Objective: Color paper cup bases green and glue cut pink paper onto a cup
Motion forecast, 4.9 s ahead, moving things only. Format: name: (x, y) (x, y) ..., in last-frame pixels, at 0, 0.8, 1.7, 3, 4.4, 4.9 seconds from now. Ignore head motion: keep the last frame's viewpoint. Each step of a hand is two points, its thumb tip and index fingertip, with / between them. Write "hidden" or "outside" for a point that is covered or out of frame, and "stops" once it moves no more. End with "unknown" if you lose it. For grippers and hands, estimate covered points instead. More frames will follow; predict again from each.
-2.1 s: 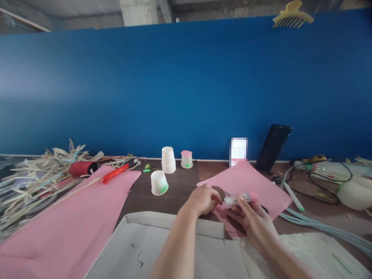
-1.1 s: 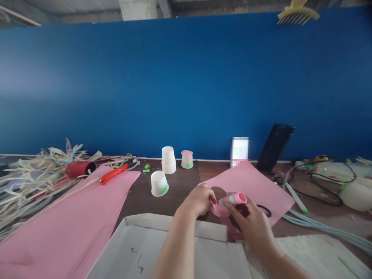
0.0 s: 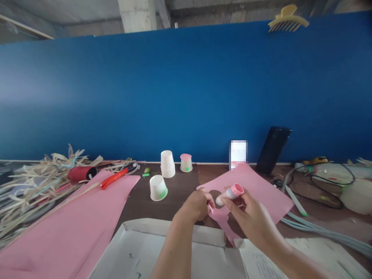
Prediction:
glue stick with pink end: (230, 194) (228, 199) (225, 200) (223, 199) (227, 201) (227, 204)
right hand: (225, 199)/(226, 199) (227, 204)/(225, 200) (223, 204)/(222, 202) (221, 204)/(221, 204) (226, 204)/(228, 205) (226, 207)/(226, 208)

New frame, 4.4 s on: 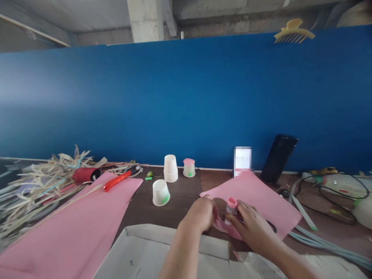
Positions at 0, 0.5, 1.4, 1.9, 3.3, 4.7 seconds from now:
glue stick with pink end: (231, 209) (231, 213) (241, 209) (228, 208) (232, 212) (226, 208)

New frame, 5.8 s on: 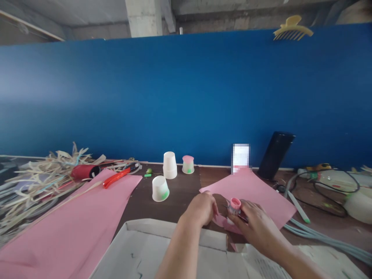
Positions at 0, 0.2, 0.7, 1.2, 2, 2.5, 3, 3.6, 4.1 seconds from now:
glue stick with pink end: (234, 208) (251, 199) (257, 199) (255, 196) (252, 199) (253, 201) (255, 197) (247, 213) (249, 215)
cut pink paper circle: (223, 221) (222, 219) (219, 207) (219, 187) (220, 190) (220, 186) (218, 188) stops
left hand: (211, 212)/(218, 217) (208, 213)/(218, 217) (212, 200)/(219, 202) (208, 188)/(215, 187) (209, 191)/(218, 189) (212, 187)/(218, 186) (212, 184)/(213, 184) stops
right hand: (232, 211)/(236, 215) (244, 203)/(244, 199) (254, 193)/(247, 192) (253, 189)/(254, 193) (249, 191)/(249, 194) (249, 192)/(242, 194) (251, 191)/(249, 194) (241, 198)/(244, 213) (242, 201)/(242, 207)

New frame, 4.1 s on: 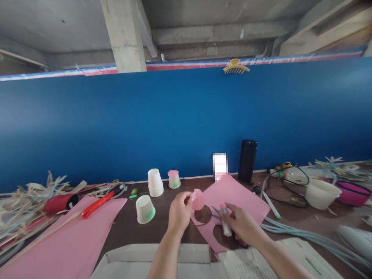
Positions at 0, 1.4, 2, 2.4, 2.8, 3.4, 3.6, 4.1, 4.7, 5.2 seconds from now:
glue stick with pink end: (226, 221) (230, 237) stops
cut pink paper circle: (198, 200) (199, 203) (202, 203) (214, 209) (218, 209) (217, 195) stops
left hand: (192, 197)/(194, 196) (194, 198)/(196, 198) (196, 199)/(200, 198) (208, 205)/(217, 198) (216, 206)/(226, 192) (218, 202)/(214, 204) (215, 202)/(212, 210) stops
right hand: (221, 208)/(223, 215) (222, 220)/(226, 224) (225, 204)/(226, 201) (223, 209)/(218, 200) (222, 206)/(221, 209) (224, 199)/(225, 205) (223, 201)/(224, 206) (222, 204)/(224, 210) (220, 206)/(224, 212) (219, 206)/(226, 214)

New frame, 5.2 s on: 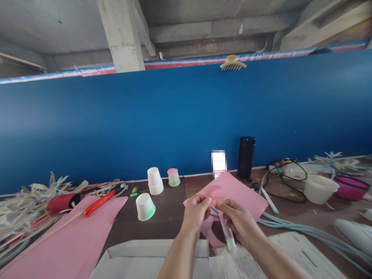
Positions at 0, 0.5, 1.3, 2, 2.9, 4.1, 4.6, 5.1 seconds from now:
glue stick with pink end: (227, 232) (227, 232) (227, 232) (227, 232) (227, 232) (229, 236) (225, 222) (222, 204)
cut pink paper circle: (214, 195) (215, 193) (220, 196) (220, 196) (219, 196) (203, 208) stops
left hand: (212, 197)/(208, 205) (217, 199)/(212, 198) (220, 200)/(213, 196) (219, 202)/(212, 196) (219, 203)/(217, 209) (198, 213)/(198, 220) stops
right hand: (217, 202)/(224, 210) (217, 200)/(223, 207) (218, 199)/(218, 203) (222, 197)/(220, 201) (220, 198)/(221, 205) (223, 221)/(226, 208) (220, 207)/(225, 215) (222, 194)/(224, 204)

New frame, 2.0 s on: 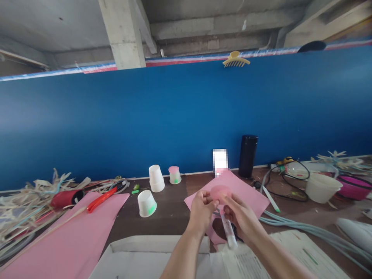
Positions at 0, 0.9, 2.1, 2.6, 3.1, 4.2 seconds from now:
glue stick with pink end: (228, 229) (228, 229) (229, 233) (227, 220) (223, 201) (216, 206)
cut pink paper circle: (221, 194) (220, 194) (204, 206) (204, 206) (205, 206) (209, 213)
left hand: (221, 200)/(213, 194) (221, 201)/(218, 206) (199, 211)/(199, 217) (198, 212)/(200, 218) (199, 213)/(198, 218) (207, 217)/(206, 225)
right hand: (223, 194)/(221, 199) (221, 195)/(223, 202) (224, 218)/(227, 206) (221, 205)/(226, 212) (224, 192)/(225, 201) (214, 209)/(217, 208)

